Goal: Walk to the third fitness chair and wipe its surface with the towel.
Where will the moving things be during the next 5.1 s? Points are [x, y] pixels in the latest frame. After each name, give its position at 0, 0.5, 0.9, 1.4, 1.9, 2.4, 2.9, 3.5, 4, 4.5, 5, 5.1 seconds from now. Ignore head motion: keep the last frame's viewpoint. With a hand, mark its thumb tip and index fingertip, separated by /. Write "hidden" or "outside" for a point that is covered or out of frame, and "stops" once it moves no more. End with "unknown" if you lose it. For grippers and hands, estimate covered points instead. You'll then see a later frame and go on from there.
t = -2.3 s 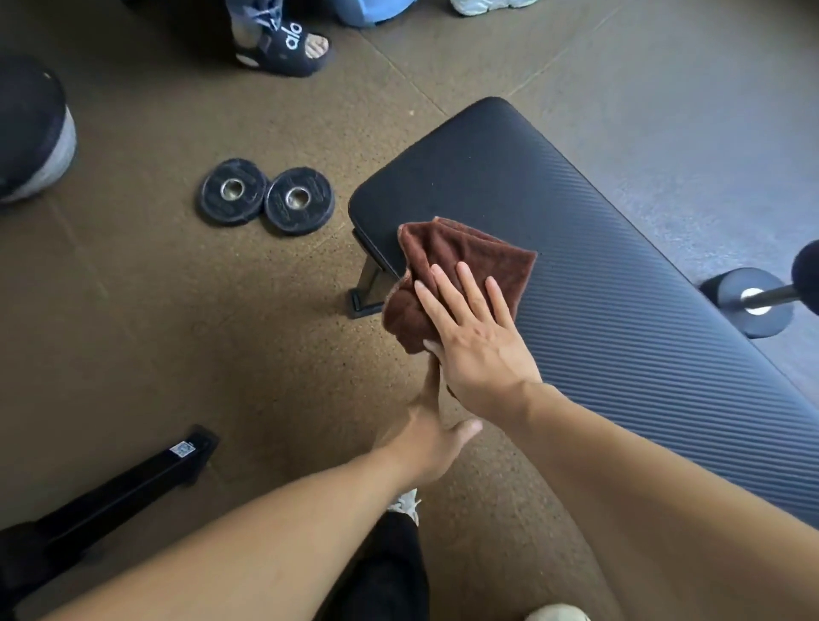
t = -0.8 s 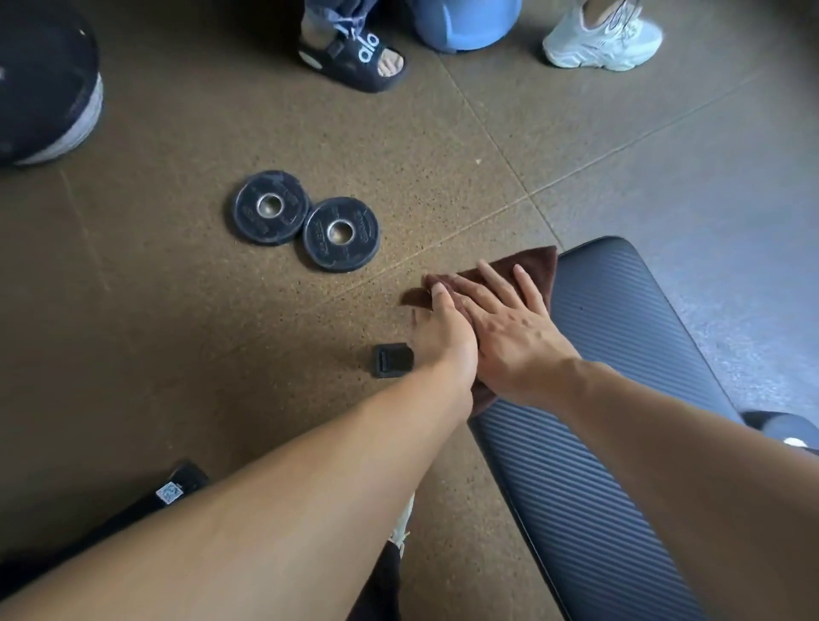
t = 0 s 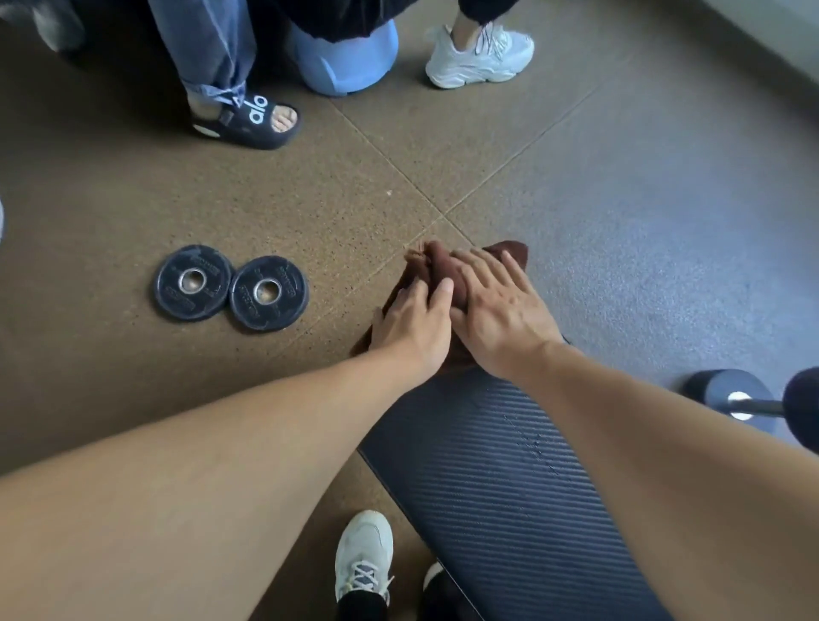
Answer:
brown towel: [444, 292] [493, 306] [530, 375] [532, 387] [580, 403] outside [606, 443] [489, 341] [751, 565] outside [789, 600] [759, 574]
left hand: [443, 277]/[428, 278] [514, 328]/[502, 274] [539, 470]/[520, 401] [527, 466]/[513, 399] [606, 441]/[607, 381] outside [590, 513]/[585, 437] [470, 423]/[463, 355] [764, 616]/[767, 539] outside outside/[790, 568] outside/[751, 539]
right hand: [446, 302]/[446, 255] [522, 320]/[519, 275] [547, 434]/[546, 354] [542, 458]/[539, 372] [624, 424]/[613, 381] outside [620, 440]/[645, 400] [501, 361]/[507, 315] [796, 567]/[787, 558] outside [812, 601]/[792, 573] [768, 573]/[756, 538]

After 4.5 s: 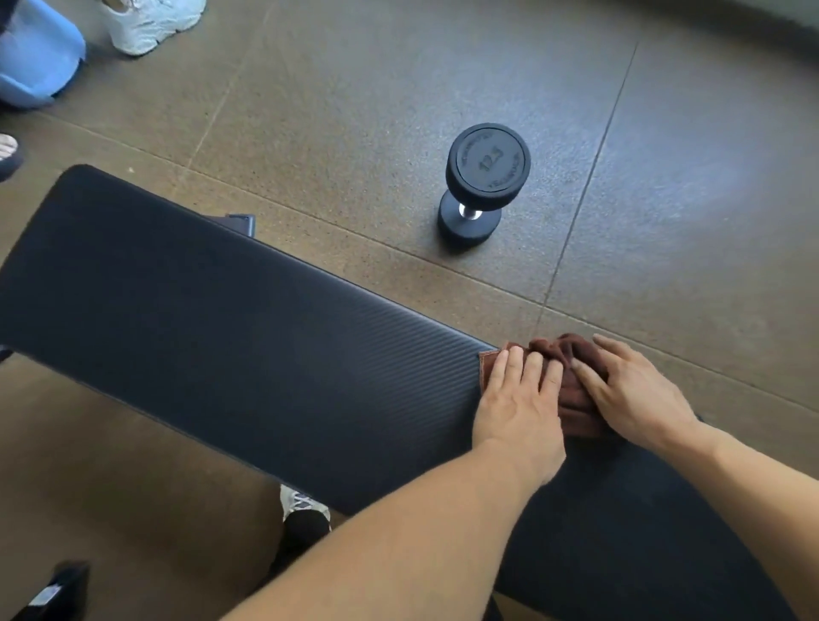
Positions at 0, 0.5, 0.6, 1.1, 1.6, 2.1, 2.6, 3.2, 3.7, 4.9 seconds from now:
brown towel: [557, 382] [358, 297] [334, 290] [372, 308] [551, 390] [798, 504] [689, 466] [575, 424] [800, 494] outside
left hand: [554, 413]/[550, 353] [359, 327]/[345, 274] [338, 323]/[317, 269] [376, 337]/[366, 290] [553, 424]/[539, 366] [805, 557]/[783, 481] [677, 540]/[640, 477] [569, 502]/[541, 436] [809, 543]/[786, 463] outside
right hand: [570, 359]/[567, 351] [360, 288]/[381, 284] [320, 284]/[352, 273] [365, 297]/[385, 279] [549, 387]/[557, 370] [814, 506]/[801, 484] [690, 490]/[679, 428] [572, 457]/[565, 409] outside/[813, 474] outside

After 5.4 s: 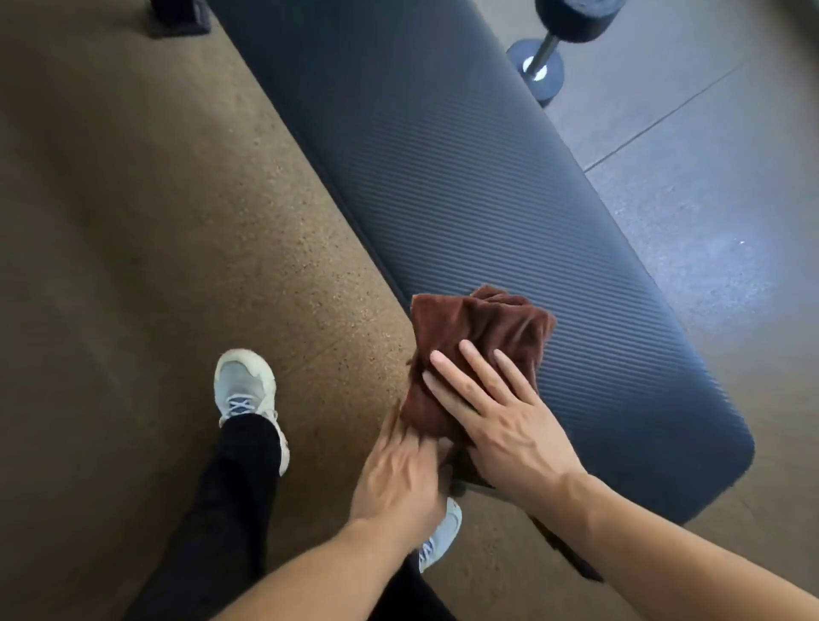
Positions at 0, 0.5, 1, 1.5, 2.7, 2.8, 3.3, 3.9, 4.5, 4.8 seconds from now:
brown towel: [476, 359] [287, 81] [281, 63] [504, 373] [627, 280] [591, 215] outside outside outside outside
left hand: [443, 497]/[426, 435] [255, 169]/[247, 109] [272, 193]/[244, 118] [426, 459]/[453, 404] [628, 285]/[630, 235] [584, 227]/[589, 178] outside outside outside outside
right hand: [473, 429]/[432, 367] [280, 143]/[241, 76] [278, 128]/[245, 46] [462, 432]/[489, 364] [634, 275]/[639, 264] [589, 221]/[606, 190] outside outside outside outside

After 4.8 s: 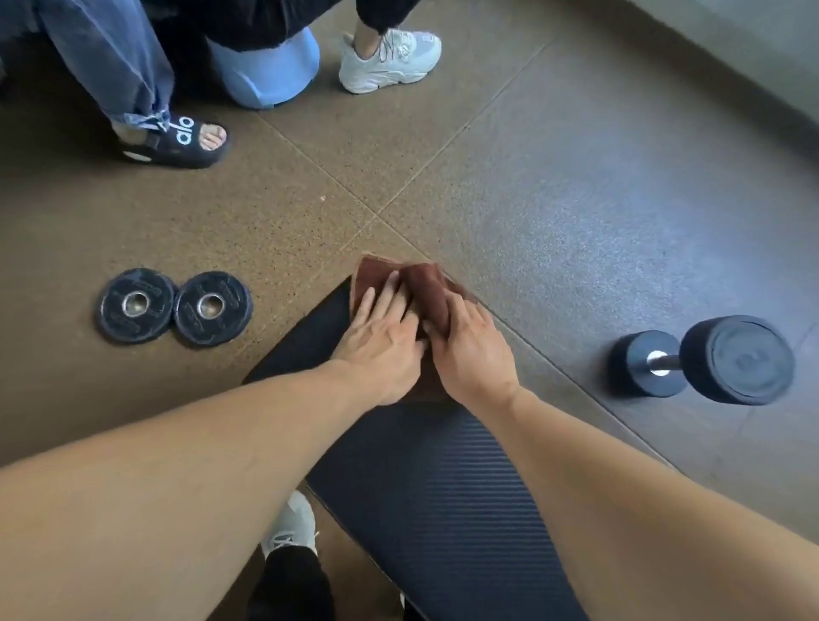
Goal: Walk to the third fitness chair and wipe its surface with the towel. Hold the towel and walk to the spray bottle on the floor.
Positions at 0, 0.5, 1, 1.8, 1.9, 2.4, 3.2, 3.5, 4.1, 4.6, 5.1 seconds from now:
brown towel: [412, 314] [616, 488] [362, 455] hidden hidden hidden hidden hidden outside outside outside
left hand: [425, 332]/[419, 282] [592, 543]/[620, 458] [355, 516]/[321, 424] unknown
right hand: [431, 325]/[435, 298] [635, 510]/[635, 482] [365, 443]/[357, 425] unknown

